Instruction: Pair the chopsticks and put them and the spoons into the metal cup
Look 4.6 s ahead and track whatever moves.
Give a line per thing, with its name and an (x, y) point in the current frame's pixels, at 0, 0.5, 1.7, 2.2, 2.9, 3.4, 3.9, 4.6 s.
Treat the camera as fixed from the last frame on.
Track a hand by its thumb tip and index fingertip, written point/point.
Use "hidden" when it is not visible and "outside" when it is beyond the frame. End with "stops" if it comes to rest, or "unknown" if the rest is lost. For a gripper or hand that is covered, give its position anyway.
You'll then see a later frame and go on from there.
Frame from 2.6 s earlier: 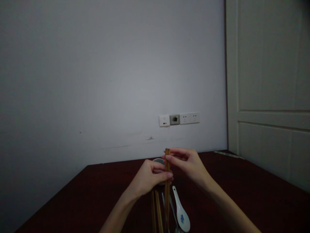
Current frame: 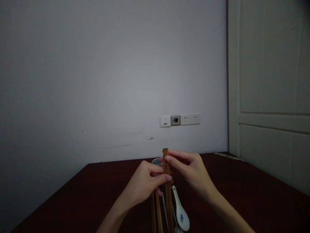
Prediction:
light wooden chopstick pair: (168, 190) (167, 191) (168, 198) stops
right hand: (167, 158)/(162, 156) (167, 158)/(163, 148) (167, 161)/(164, 152) (167, 162)/(166, 152) (166, 163)/(165, 155) (166, 163)/(164, 152) (167, 163)/(165, 151) (167, 162)/(164, 149)

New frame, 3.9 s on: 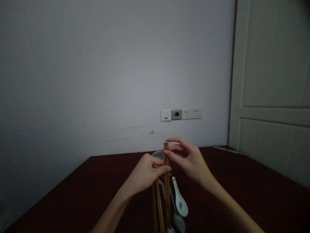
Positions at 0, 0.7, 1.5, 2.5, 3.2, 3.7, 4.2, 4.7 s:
light wooden chopstick pair: (168, 184) (167, 185) (161, 183) (157, 140) (155, 149) stops
left hand: (172, 168)/(172, 175) (172, 167)/(173, 175) (169, 165)/(168, 172) (151, 153)/(152, 157) (151, 155)/(153, 160) stops
right hand: (167, 153)/(166, 142) (167, 152)/(164, 140) (163, 153)/(162, 152) (156, 126)/(156, 126) (152, 136)/(153, 136) (153, 137)/(153, 138) (153, 138)/(154, 138) (154, 140)/(154, 139)

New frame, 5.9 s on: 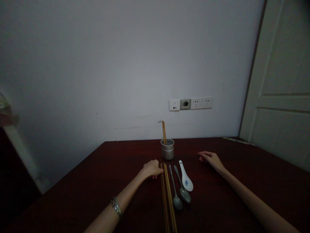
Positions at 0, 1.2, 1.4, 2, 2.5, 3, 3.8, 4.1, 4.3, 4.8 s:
reddish-brown chopstick pair: (164, 197) (164, 192) (162, 184) (174, 158) (175, 156) stops
left hand: (162, 171)/(158, 177) (164, 166)/(160, 168) (162, 157)/(160, 160) (174, 137)/(171, 138) (176, 138)/(173, 140) (175, 138)/(175, 137) (176, 137)/(177, 140) (176, 136)/(176, 139) (175, 135)/(176, 139) (176, 136)/(175, 137)
right hand: (200, 154)/(198, 155) (202, 152)/(200, 153) (203, 150)/(200, 151) (175, 151)/(169, 146) (174, 150)/(169, 149) (174, 149)/(169, 149) (173, 151)/(168, 148) (173, 152)/(171, 149) stops

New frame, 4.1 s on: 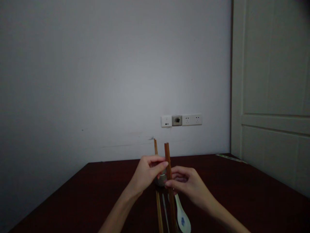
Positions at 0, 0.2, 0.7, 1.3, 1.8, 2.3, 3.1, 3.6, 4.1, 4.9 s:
reddish-brown chopstick pair: (170, 188) (171, 187) (170, 188) (168, 190) (168, 191) (168, 191) (167, 191) (165, 190) (167, 189) (167, 189)
left hand: (169, 163)/(170, 166) (169, 162)/(170, 166) (170, 163)/(169, 162) (168, 158)/(167, 161) (168, 159)/(169, 163) (168, 159)/(169, 163) (167, 158)/(169, 161) (166, 158)/(169, 155) (168, 160)/(172, 158) (170, 162)/(175, 161)
right hand: (166, 184)/(164, 179) (166, 186)/(166, 180) (165, 186)/(167, 181) (163, 187)/(163, 183) (167, 177)/(161, 180) (167, 177)/(161, 177) (172, 173)/(166, 168) (167, 150)/(163, 144) (166, 152)/(164, 151) (167, 154)/(165, 149)

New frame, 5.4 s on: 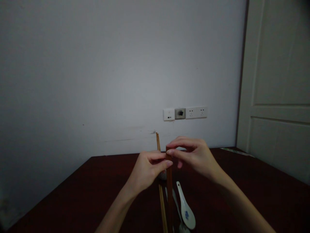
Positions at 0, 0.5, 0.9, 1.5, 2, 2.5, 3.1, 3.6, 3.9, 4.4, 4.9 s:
reddish-brown chopstick pair: (170, 190) (169, 192) (169, 199) (165, 199) (169, 200) (170, 201) (171, 202) (172, 202) (172, 203) (169, 199) (170, 202)
left hand: (173, 162)/(179, 160) (172, 162)/(177, 161) (172, 164)/(177, 162) (170, 164)/(175, 162) (171, 161)/(169, 169) (171, 163)/(172, 167) (172, 166)/(174, 170) (172, 166)/(174, 171) (172, 165)/(173, 170) (170, 161)/(170, 166) (172, 164)/(172, 166)
right hand: (170, 153)/(167, 149) (170, 152)/(167, 151) (170, 154)/(166, 152) (173, 160)/(165, 144) (169, 189)/(162, 181) (169, 188)/(163, 184) (169, 193)/(162, 185) (170, 192)/(162, 187) (170, 189)/(163, 188) (169, 185)/(164, 175) (169, 185)/(167, 181)

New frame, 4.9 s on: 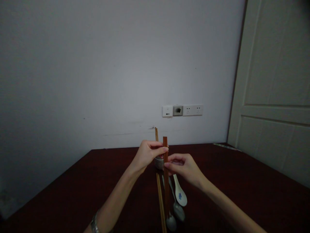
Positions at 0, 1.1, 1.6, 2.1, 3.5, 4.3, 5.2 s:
reddish-brown chopstick pair: (166, 177) (162, 130) (161, 141) (160, 144) stops
left hand: (169, 149)/(169, 151) (139, 151)/(139, 153) (138, 154)/(138, 156) stops
right hand: (166, 165)/(164, 163) (161, 123)/(162, 124) (160, 134)/(161, 135) (160, 140)/(160, 140) (159, 140)/(159, 140) (159, 142)/(159, 139) (177, 148)/(176, 148)

